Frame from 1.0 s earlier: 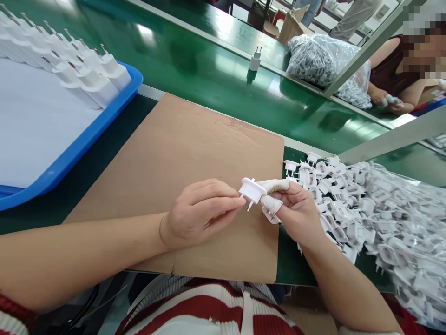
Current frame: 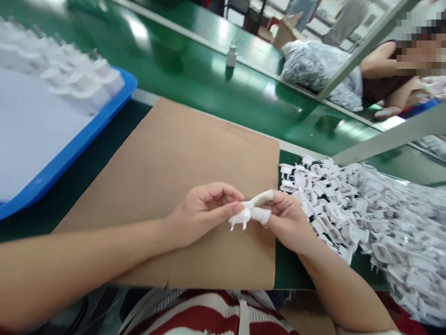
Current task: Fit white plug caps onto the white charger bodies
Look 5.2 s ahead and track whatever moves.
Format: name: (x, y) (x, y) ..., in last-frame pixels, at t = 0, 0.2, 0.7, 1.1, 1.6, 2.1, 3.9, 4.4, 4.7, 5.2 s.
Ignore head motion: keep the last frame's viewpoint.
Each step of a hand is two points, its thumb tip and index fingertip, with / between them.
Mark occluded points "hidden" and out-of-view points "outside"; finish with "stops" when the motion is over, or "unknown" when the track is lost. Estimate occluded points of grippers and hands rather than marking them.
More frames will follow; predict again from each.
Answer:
white two-pin plug cap: (240, 216) (230, 228) (250, 201) (250, 199) (242, 218) (241, 211) hidden (243, 200) (238, 204) (249, 201)
left hand: (242, 207)/(240, 209) (243, 212)/(232, 224) (233, 209)/(249, 196) (232, 207)/(252, 191) (244, 214)/(243, 217) (240, 194)/(239, 214) unknown
right hand: (246, 219)/(247, 212) (241, 235)/(242, 221) (259, 204)/(259, 200) (258, 198)/(257, 196) (249, 216)/(248, 214) (248, 208)/(247, 206) (243, 206)/(250, 202) (248, 206)/(247, 197) (244, 209)/(238, 196) (256, 202)/(257, 192)

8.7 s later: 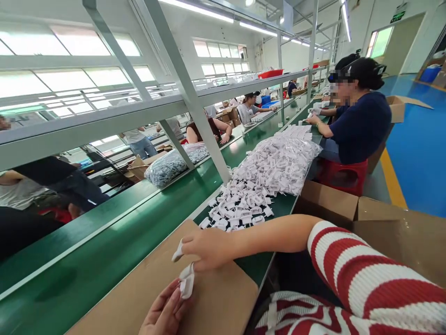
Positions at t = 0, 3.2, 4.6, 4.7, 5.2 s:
white two-pin plug cap: (186, 286) (209, 316) (200, 252) (199, 250) (190, 277)
white charger body: (231, 163) (231, 163) (190, 275) (191, 273) (183, 289)
left hand: (180, 288)/(179, 281) (178, 243)/(181, 250) (200, 273)/(197, 269) (200, 274)/(197, 269) (196, 276)/(196, 274)
right hand: (186, 275)/(178, 262) (209, 290)/(204, 298) (193, 253)/(193, 250) (195, 252)/(190, 247) (190, 266)/(176, 278)

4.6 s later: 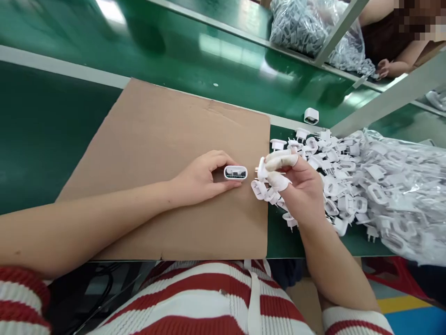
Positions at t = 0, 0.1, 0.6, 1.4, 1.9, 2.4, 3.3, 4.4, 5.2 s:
white two-pin plug cap: (262, 169) (264, 169) (233, 173) (232, 172) (228, 172) (240, 173) (170, 43) (170, 43) hidden
white charger body: (236, 172) (236, 172) (219, 174) (221, 174) (217, 174) (229, 177) (175, 60) stops
white two-pin plug cap: hidden hidden hidden hidden hidden hidden (266, 176) hidden (168, 151)
white charger body: (311, 116) (311, 116) (311, 116) (311, 116) (311, 116) (311, 116) (311, 116) (229, 166) (217, 167)
left hand: (243, 184)/(240, 172) (243, 184)/(241, 173) (240, 182)/(238, 177) (239, 182)/(236, 179) (239, 181)/(236, 178) (244, 191)/(241, 177) (217, 97)/(230, 71) (235, 177)/(238, 161) (233, 173)/(233, 171)
right hand: (268, 171)/(269, 167) (267, 171)/(270, 159) (246, 171)/(229, 164) (249, 171)/(232, 173) (251, 174)/(235, 179) (251, 175)/(242, 162) (268, 178)/(252, 164) (249, 166)/(245, 153) (239, 164)/(232, 155)

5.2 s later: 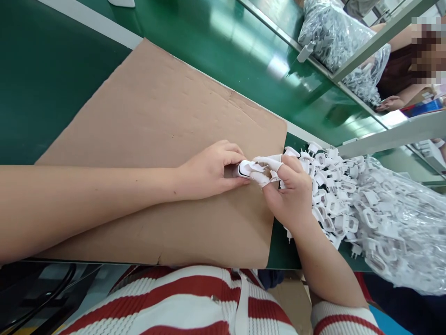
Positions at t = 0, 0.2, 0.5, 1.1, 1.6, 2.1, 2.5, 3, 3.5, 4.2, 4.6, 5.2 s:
white two-pin plug cap: (248, 168) (246, 169) (242, 168) (248, 175) (278, 96) (280, 62) (282, 23) (282, 23) (282, 23) (282, 23) hidden hidden
white charger body: (238, 170) (236, 171) (234, 171) (237, 173) (265, 107) (271, 80) (277, 47) (277, 47) (277, 47) (277, 47) (277, 47) hidden
white two-pin plug cap: hidden hidden hidden hidden (311, 190) (317, 172) (354, 165) (346, 172) (361, 165) (296, 181) (259, 175) (253, 177)
white charger body: (347, 141) (347, 141) (347, 141) (347, 141) (347, 141) (347, 141) (347, 141) (347, 141) (351, 128) (269, 185) (246, 175) (240, 176)
left hand: (253, 180)/(250, 177) (252, 180)/(252, 176) (251, 179)/(253, 175) (252, 180)/(252, 173) (253, 113)/(248, 101) (272, 75)/(258, 18) (314, 129)/(305, 113) (300, 122)/(299, 94) (300, 126)/(300, 107) (253, 188)/(258, 172) (256, 187)/(250, 179) (253, 187)/(247, 180)
right hand: (261, 172)/(255, 160) (262, 173)/(252, 163) (264, 174)/(254, 170) (265, 176)/(264, 185) (292, 182)/(286, 171) (290, 174)/(290, 148) (344, 160)/(334, 154) (334, 166)/(325, 153) (350, 162)/(341, 155) (275, 178)/(277, 164) (263, 180)/(255, 165) (265, 182)/(252, 180)

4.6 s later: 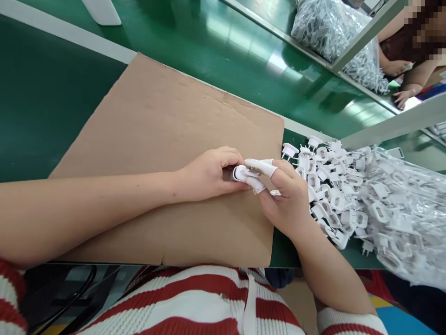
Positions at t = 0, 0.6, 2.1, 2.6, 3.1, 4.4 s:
white two-pin plug cap: (242, 173) (233, 175) (250, 66) hidden hidden outside
white charger body: (233, 174) (227, 175) (261, 77) (258, 70) (256, 63) (256, 63)
white two-pin plug cap: hidden hidden hidden hidden (267, 169) (289, 169)
white charger body: (394, 154) (394, 154) (394, 154) (394, 154) (394, 154) (243, 163)
left hand: (252, 185)/(246, 178) (249, 186)/(244, 179) (264, 93)/(249, 81) unknown
right hand: (258, 178)/(247, 163) (261, 180)/(247, 179) (270, 184)/(272, 171) (274, 176)/(276, 170) (276, 167)/(265, 163) (298, 166)/(285, 150)

